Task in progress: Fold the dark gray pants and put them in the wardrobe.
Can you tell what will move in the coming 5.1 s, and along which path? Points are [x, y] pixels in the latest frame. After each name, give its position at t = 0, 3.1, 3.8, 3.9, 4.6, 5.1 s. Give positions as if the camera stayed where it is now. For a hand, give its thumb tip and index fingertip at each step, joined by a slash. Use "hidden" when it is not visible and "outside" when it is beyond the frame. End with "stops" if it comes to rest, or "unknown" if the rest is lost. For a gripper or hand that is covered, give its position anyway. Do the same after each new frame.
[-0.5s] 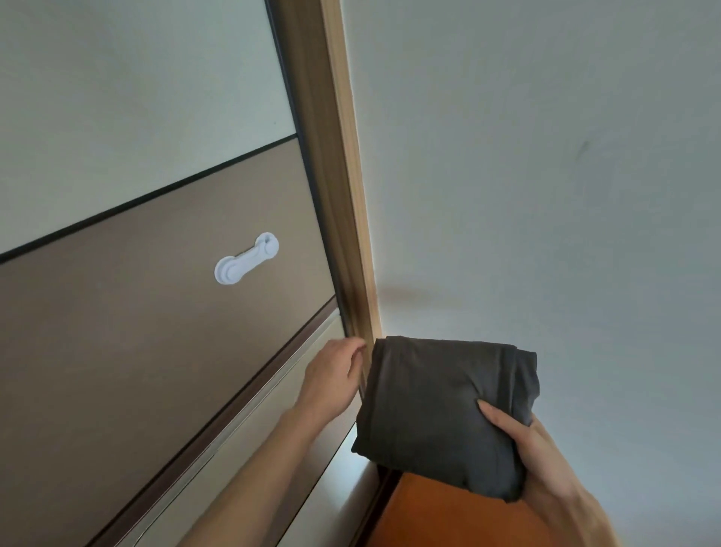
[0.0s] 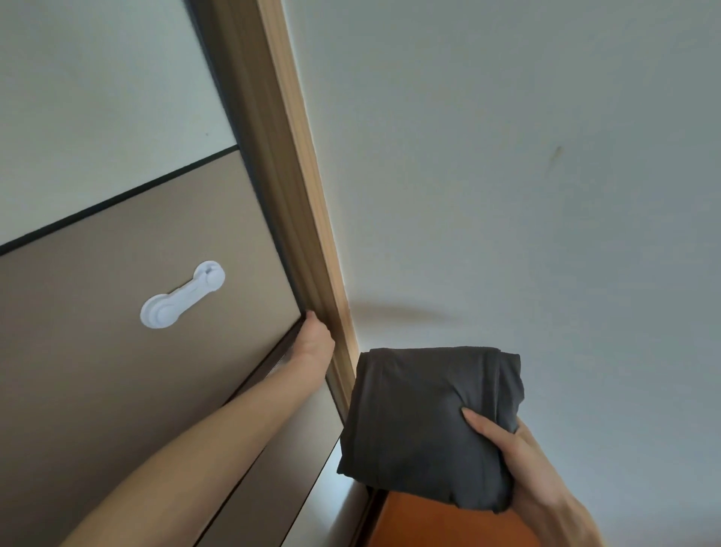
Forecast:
folded dark gray pants: [431, 424] outside outside outside [180, 507] [168, 486]
sliding wardrobe door: [130, 305] outside outside stops
left hand: [316, 350]/[317, 330] outside outside outside outside [57, 533]/[67, 539]
right hand: [464, 414]/[460, 399] outside outside outside [133, 497]/[159, 479] [140, 436]/[159, 424]

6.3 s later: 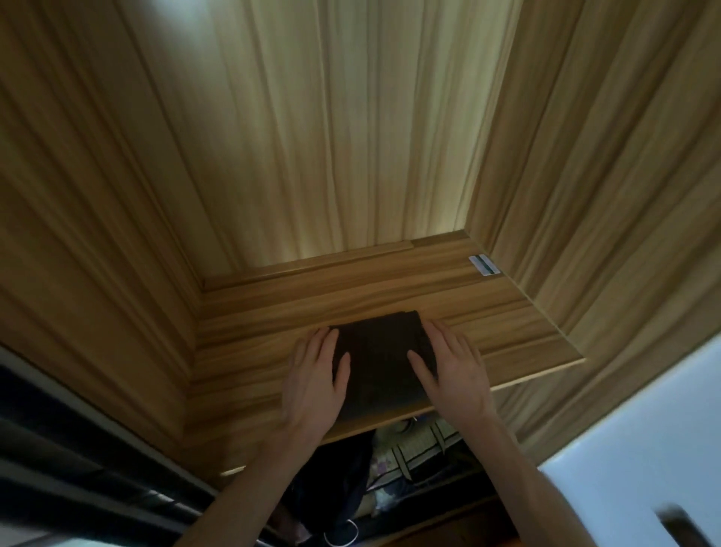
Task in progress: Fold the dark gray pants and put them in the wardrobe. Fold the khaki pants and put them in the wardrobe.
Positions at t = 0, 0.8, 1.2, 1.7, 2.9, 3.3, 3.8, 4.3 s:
left hand: [344, 352]/[333, 333] [505, 512]/[507, 453] outside unknown
right hand: [414, 352]/[426, 322] outside unknown

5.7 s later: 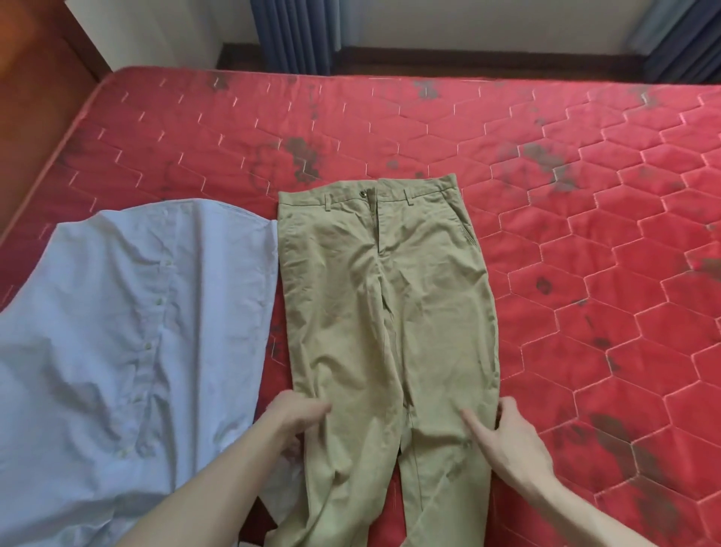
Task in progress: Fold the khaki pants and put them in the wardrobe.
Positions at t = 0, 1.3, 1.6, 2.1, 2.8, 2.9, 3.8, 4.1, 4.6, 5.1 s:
khaki pants: [389, 350] [401, 349] [400, 342] [393, 333] hidden hidden hidden hidden hidden hidden
left hand: [323, 411]/[308, 417] [306, 251]/[280, 249] [299, 249]/[296, 232] [286, 254]/[284, 223] unknown
right hand: [462, 406]/[486, 414] [446, 244]/[477, 231] [447, 228]/[444, 200] [470, 219]/[479, 211] unknown

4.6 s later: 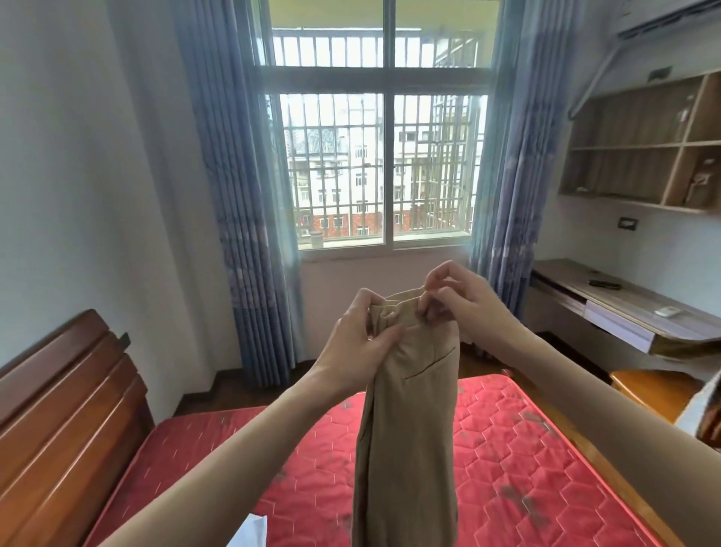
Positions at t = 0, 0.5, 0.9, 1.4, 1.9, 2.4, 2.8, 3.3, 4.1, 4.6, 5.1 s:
khaki pants: [408, 423] [382, 411] [395, 411] [408, 393] [389, 425] [349, 402] [335, 325] [366, 376] outside outside outside
left hand: [405, 323]/[387, 317] [333, 288]/[325, 267] [334, 278]/[334, 280] [358, 276]/[348, 255] [355, 299]/[352, 302] [315, 319]/[316, 306] [288, 228]/[288, 236] [325, 369]/[329, 364] outside outside outside
right hand: [436, 293]/[427, 291] [417, 308]/[418, 313] [418, 275]/[426, 280] [425, 229]/[438, 227] [447, 284]/[434, 285] [386, 312]/[385, 306] [378, 222]/[378, 229] [409, 366]/[402, 363] outside outside outside

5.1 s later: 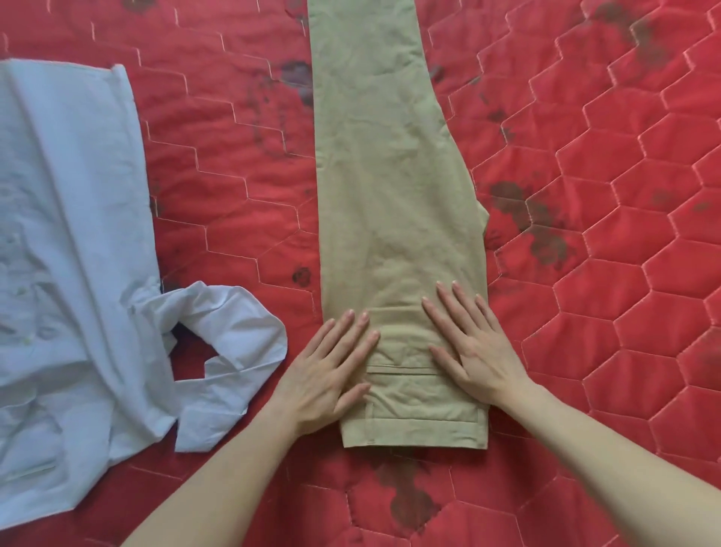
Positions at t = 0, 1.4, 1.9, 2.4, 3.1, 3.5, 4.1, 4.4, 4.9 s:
khaki pants: [397, 231] [409, 216] [395, 207] [396, 184] [396, 190] [398, 191] [398, 191] [408, 217] [391, 188]
left hand: [367, 375]/[372, 328] [366, 363]/[365, 377] [338, 295]/[344, 310] [392, 299]/[384, 264] [380, 297]/[382, 256] [313, 299]/[350, 268] [347, 313]/[358, 268] [359, 339]/[366, 299] [315, 268]/[335, 267]
right hand: [432, 343]/[429, 299] [498, 343]/[494, 355] [466, 273]/[478, 298] [443, 271]/[447, 237] [428, 292]/[428, 253] [529, 276]/[481, 252] [494, 303]/[464, 266] [526, 316]/[504, 289] [498, 225]/[497, 253]

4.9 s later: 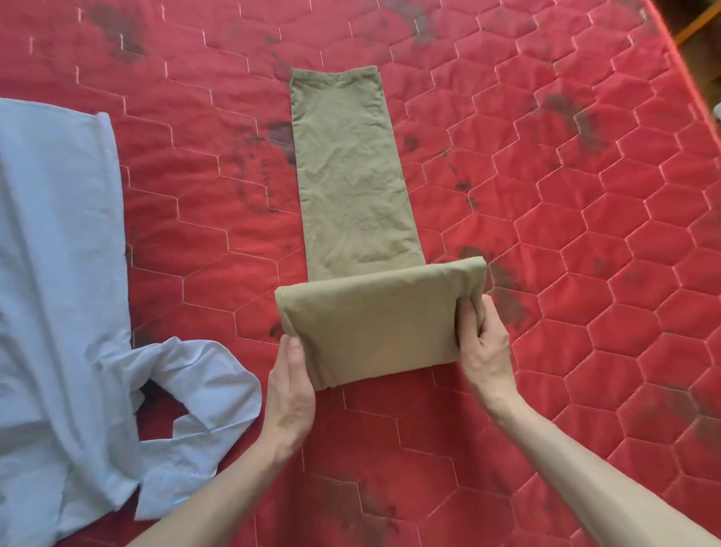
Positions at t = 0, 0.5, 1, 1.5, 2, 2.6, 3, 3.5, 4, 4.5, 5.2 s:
khaki pants: [370, 259] [363, 241] [364, 236] [365, 235] [365, 242] [374, 247] [378, 282] [372, 281] [367, 277] stops
left hand: [295, 337]/[313, 327] [312, 316]/[307, 326] [361, 312]/[348, 271] [368, 323]/[354, 276] [332, 381]/[350, 319] [343, 369]/[357, 335] [335, 349]/[316, 345] [325, 295]/[314, 297] [320, 305]/[288, 292] [353, 352]/[352, 304] [333, 355]/[353, 324]
right hand: [464, 299]/[463, 322] [441, 273]/[443, 283] [386, 306]/[399, 264] [387, 308]/[400, 264] [440, 368]/[407, 316] [456, 363]/[442, 331] [465, 354]/[475, 316] [437, 272]/[443, 277] [420, 285]/[441, 258] [395, 325]/[408, 283] [424, 360]/[410, 306]

